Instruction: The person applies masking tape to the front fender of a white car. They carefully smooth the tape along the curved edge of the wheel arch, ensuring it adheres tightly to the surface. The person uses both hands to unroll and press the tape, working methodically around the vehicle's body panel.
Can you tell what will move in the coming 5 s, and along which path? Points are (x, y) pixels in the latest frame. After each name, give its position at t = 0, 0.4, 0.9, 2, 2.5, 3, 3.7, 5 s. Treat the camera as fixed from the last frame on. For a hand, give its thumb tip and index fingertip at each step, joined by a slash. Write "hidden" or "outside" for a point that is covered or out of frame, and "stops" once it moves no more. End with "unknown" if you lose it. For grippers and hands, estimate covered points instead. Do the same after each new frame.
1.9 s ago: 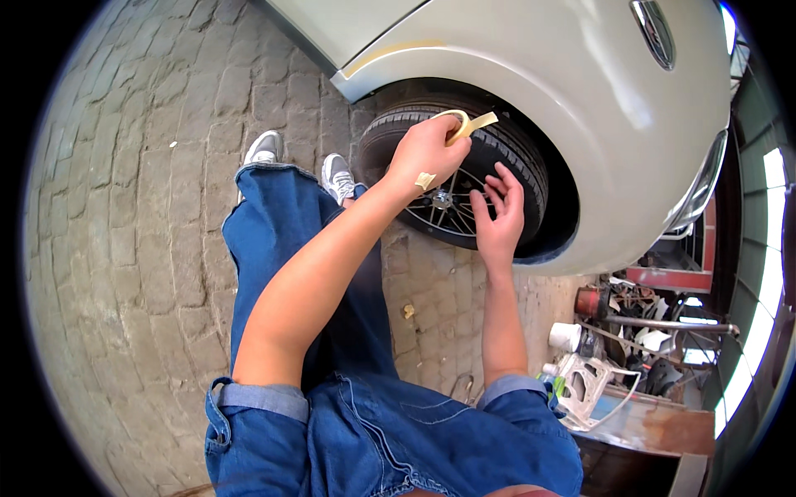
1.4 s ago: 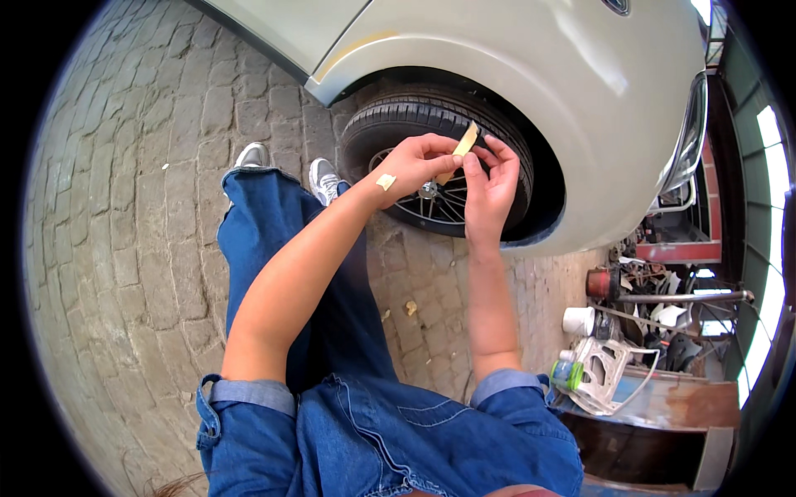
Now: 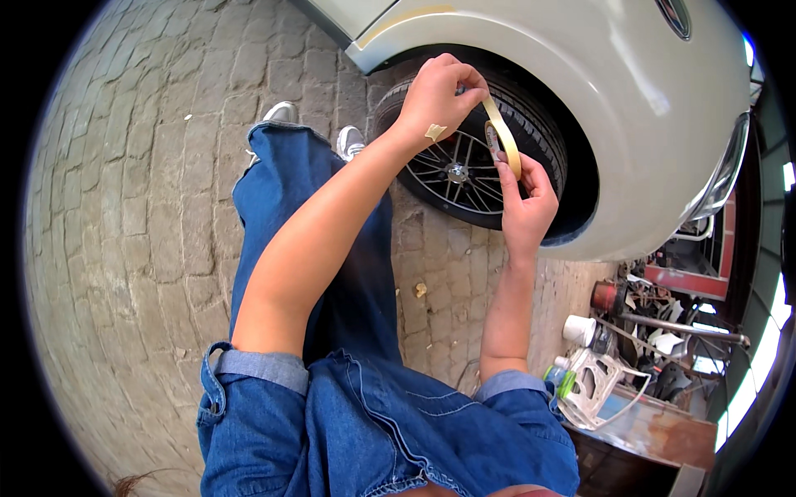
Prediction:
roll of yellow masking tape: (502, 149) (508, 171) (532, 159) (587, 50) (636, 72) (651, 98) (652, 121) (657, 126)
left hand: (481, 93)/(477, 88) (483, 108)/(476, 106) (466, 76)/(462, 81) (416, 13)/(431, 14) (532, 61)/(496, 17) (529, 82)/(514, 44) (532, 69)/(519, 48) (506, 72)/(514, 68)
right hand: (501, 164)/(508, 153) (539, 180)/(515, 179) (532, 159)/(536, 128) (585, 46)/(577, 27) (627, 60)/(626, 45) (645, 87)/(646, 72) (650, 116)/(650, 93) (659, 122)/(660, 102)

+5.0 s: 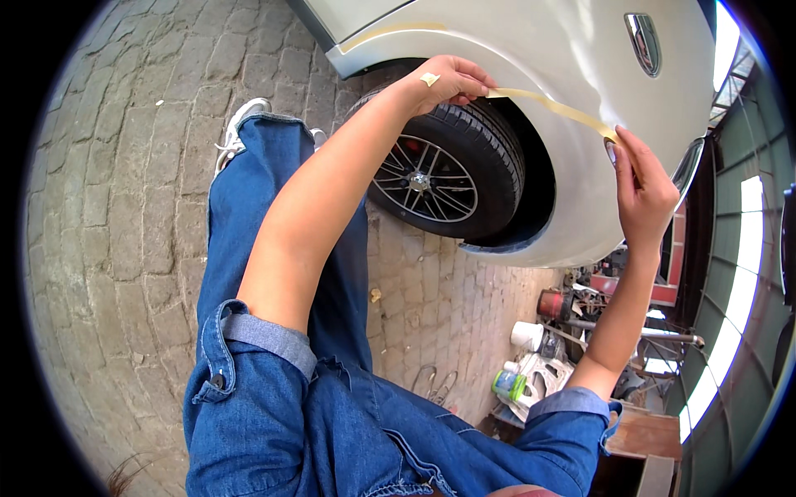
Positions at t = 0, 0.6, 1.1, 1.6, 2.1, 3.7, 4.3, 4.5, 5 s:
roll of yellow masking tape: (617, 150) (616, 145) (584, 129) (586, 55) (595, 80) (664, 132) stops
left hand: (485, 92)/(492, 89) (476, 82)/(488, 76) (452, 45)/(441, 36) (444, 23)/(432, 17) (437, 31)/(427, 32) (528, 91)/(530, 95) (522, 96)/(519, 98) (514, 96)/(520, 96) (510, 93)/(518, 89)
right hand: (619, 147)/(622, 131) (618, 139)/(621, 123) (586, 123)/(584, 103) (562, 65)/(562, 56) (570, 73)/(575, 70) (640, 118)/(647, 115) (643, 127)/(650, 124) stops

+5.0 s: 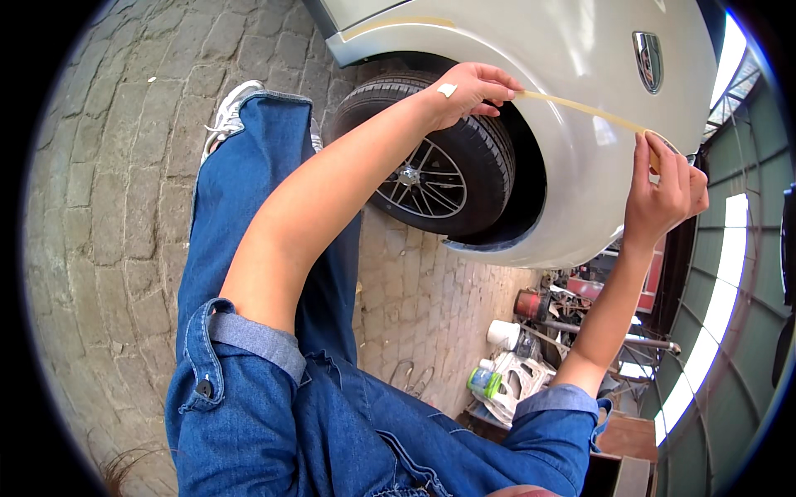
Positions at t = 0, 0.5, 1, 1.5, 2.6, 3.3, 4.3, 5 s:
roll of yellow masking tape: (662, 154) (640, 116) (599, 75) (589, 78) stops
left hand: (514, 96)/(521, 92) (475, 16)/(470, 10) (456, 20)/(455, 17) (455, 23)/(456, 20) (443, 19)/(430, 13) stops
right hand: (642, 139)/(648, 136) (606, 116)/(619, 112) (568, 83)/(578, 75) (559, 84)/(568, 77) stops

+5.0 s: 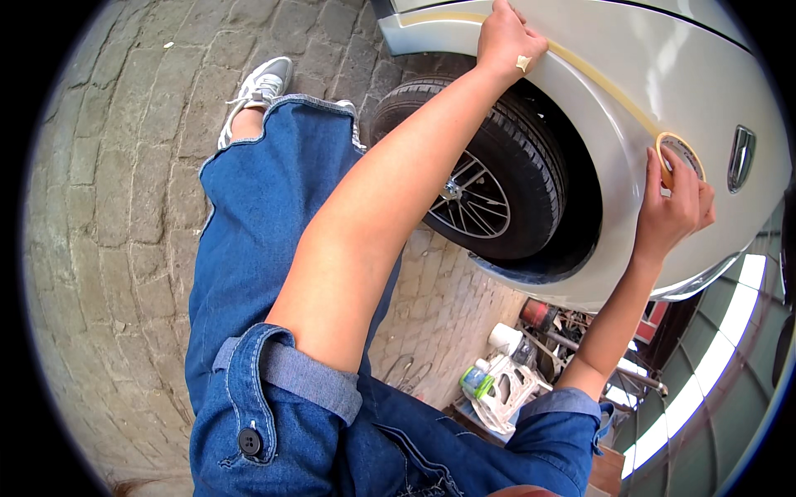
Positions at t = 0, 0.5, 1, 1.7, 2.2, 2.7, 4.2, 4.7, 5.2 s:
roll of yellow masking tape: (680, 163) (681, 165) (682, 158) (684, 159) (674, 164) (690, 216) (692, 262) (687, 262) (677, 260)
left hand: (531, 30)/(513, 18) (536, 37)/(517, 23) (533, 33)/(502, 18) (534, 89)/(545, 43) (546, 101)/(547, 44) (547, 102)/(548, 45) (546, 99)/(544, 45) (548, 94)/(544, 38) (556, 103)/(546, 41)
right hand: (650, 153)/(662, 153) (651, 156)/(663, 155) (654, 148)/(665, 144) (655, 153)/(669, 146) (657, 178)/(658, 145) (692, 219)/(684, 197) (699, 249)/(692, 236) (696, 247)/(688, 233) (689, 244)/(681, 231)

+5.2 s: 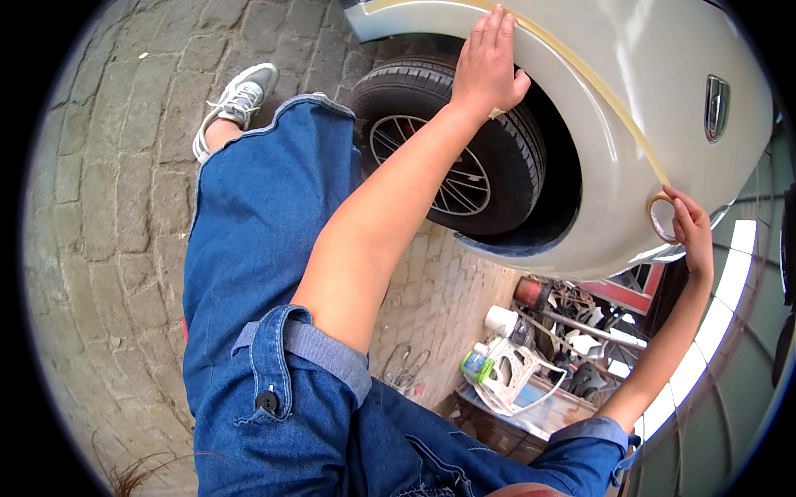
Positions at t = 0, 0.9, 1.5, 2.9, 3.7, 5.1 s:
roll of yellow masking tape: (664, 217) (689, 267) (668, 225) (668, 218) (665, 217) (654, 220)
left hand: (522, 69)/(507, 11) (513, 65)/(500, 8) (510, 66)/(501, 9) (518, 73)/(510, 12) (532, 83)/(520, 23) (537, 92)/(544, 37)
right hand: (675, 200)/(665, 189) (731, 259)/(711, 215) (687, 207)/(675, 193) (684, 200)/(674, 189) (682, 199)/(672, 188) (672, 203)/(661, 192)

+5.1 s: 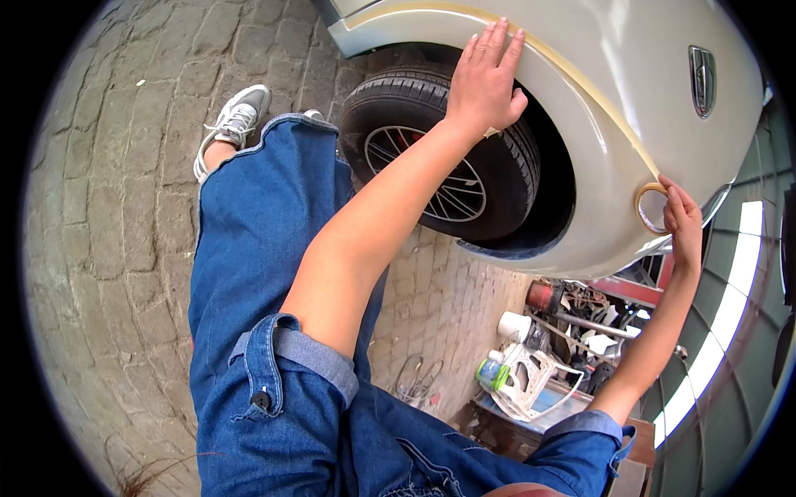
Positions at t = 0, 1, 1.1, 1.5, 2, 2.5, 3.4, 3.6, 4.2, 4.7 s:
roll of yellow masking tape: (654, 207) (667, 237) (669, 241) (656, 234) (654, 235) (649, 235) (645, 234) (648, 233) (639, 250) (564, 264)
left hand: (518, 88)/(518, 31) (511, 71)/(514, 24) (514, 79)/(512, 27) (518, 86)/(523, 32) (522, 92)/(531, 37) (530, 109)/(542, 51) (534, 109)/(547, 52) (531, 109)/(546, 52) (517, 141)/(540, 89) (365, 155)/(373, 143)
right hand: (671, 188)/(659, 178) (685, 226)/(673, 212) (689, 232)/(678, 218) (666, 221)/(659, 210) (664, 221)/(658, 211) (660, 220)/(654, 210) (655, 220)/(649, 209) (656, 218)/(651, 207) (642, 244)/(652, 225) (566, 254)/(589, 236)

